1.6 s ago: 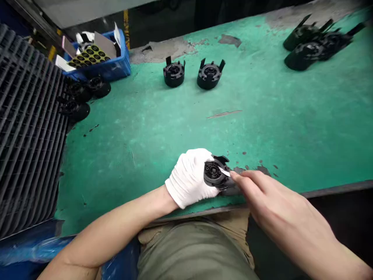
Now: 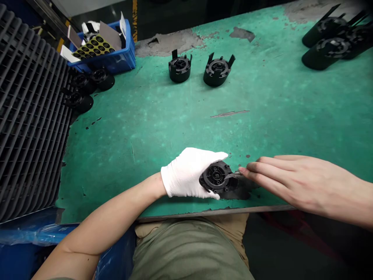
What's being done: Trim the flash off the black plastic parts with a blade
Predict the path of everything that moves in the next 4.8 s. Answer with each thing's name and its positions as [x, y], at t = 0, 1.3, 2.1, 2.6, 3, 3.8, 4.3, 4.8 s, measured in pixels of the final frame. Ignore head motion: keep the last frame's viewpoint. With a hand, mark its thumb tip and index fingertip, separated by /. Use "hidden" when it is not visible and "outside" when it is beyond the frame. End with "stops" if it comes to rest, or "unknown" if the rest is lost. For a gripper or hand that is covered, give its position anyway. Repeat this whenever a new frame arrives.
thin metal trimming blade: [238, 174] [248, 188] [237, 187] [236, 190] [237, 189] [234, 188] [242, 184] [231, 183]
left hand: [222, 204]/[229, 159] [222, 209]/[203, 165] [220, 202]/[228, 164] [219, 198]/[223, 166] [220, 198]/[224, 164] [219, 199]/[225, 164] [231, 200]/[214, 164] [243, 204]/[217, 176]
right hand: [270, 174]/[241, 177] [249, 195]/[240, 182] [244, 205]/[237, 182] [261, 215]/[237, 187] [272, 217]/[240, 189] [277, 210]/[236, 183] [264, 200]/[243, 179] [259, 198]/[231, 175]

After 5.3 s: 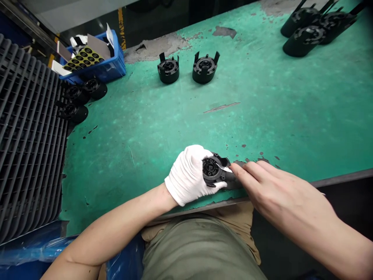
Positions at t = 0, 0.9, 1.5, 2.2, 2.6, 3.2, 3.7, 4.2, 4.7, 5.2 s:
thin metal trimming blade: [230, 170] [240, 165] [237, 169] [244, 162] [247, 158] [235, 167] [232, 172] [235, 169] [236, 170] [242, 174]
left hand: [233, 189]/[214, 162] [225, 187]/[214, 151] [224, 198]/[226, 153] [225, 198]/[225, 155] [228, 201]/[224, 156] [228, 202]/[217, 156] [229, 202]/[218, 158] [228, 200]/[218, 157] [228, 202]/[218, 156] [226, 198]/[215, 149]
right hand: [256, 179]/[229, 165] [270, 175]/[239, 158] [251, 171]/[235, 165] unknown

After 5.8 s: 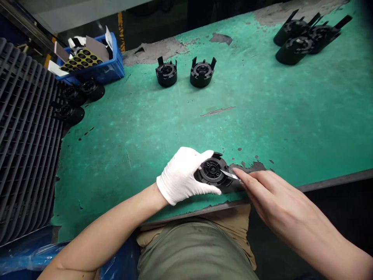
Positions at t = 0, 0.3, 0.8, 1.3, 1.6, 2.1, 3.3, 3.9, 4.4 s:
round black plastic part: [213, 170] [213, 171] [213, 170] [212, 170] [212, 175] stops
left hand: [224, 201]/[212, 152] [224, 201]/[213, 153] [222, 196]/[213, 154] [222, 194]/[214, 154] [207, 183]/[217, 158] [220, 201]/[216, 161] stops
right hand: [251, 188]/[229, 167] [257, 189]/[230, 173] [259, 185]/[230, 170] [258, 185]/[233, 162] [250, 182]/[234, 169] [252, 180]/[229, 175] [265, 186]/[233, 171] [258, 186]/[230, 175] [255, 180]/[229, 173]

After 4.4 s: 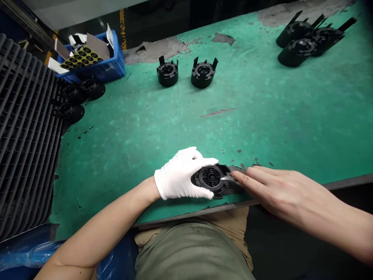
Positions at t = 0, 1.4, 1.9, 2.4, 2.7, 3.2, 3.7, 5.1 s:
round black plastic part: [210, 179] [204, 161] [206, 158] [215, 145] [209, 149] [200, 161] [185, 172] [174, 188]
thin metal trimming blade: [231, 178] hidden hidden [251, 199] [256, 198] [261, 190] [242, 185] [210, 181]
left hand: [219, 202]/[217, 163] [190, 153]/[194, 142] [191, 160]/[209, 157] [197, 149]/[230, 137] [214, 174]/[209, 142] [207, 164]/[210, 146] [188, 180]/[189, 160] [173, 219]/[178, 168]

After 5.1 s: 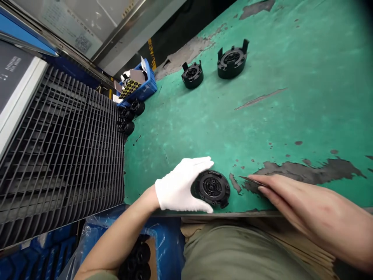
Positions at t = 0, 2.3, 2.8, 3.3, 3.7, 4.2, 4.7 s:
round black plastic part: [212, 188] [209, 191] [209, 191] [209, 191] [208, 184] [215, 193] [217, 195]
thin metal trimming blade: [255, 183] hidden [228, 202] [235, 203] [248, 187] [234, 192] [227, 187]
left hand: [214, 218]/[214, 168] [216, 213]/[214, 171] [215, 213]/[214, 171] [214, 213]/[213, 171] [211, 197]/[198, 185] [208, 205]/[210, 177] [213, 203]/[208, 196]

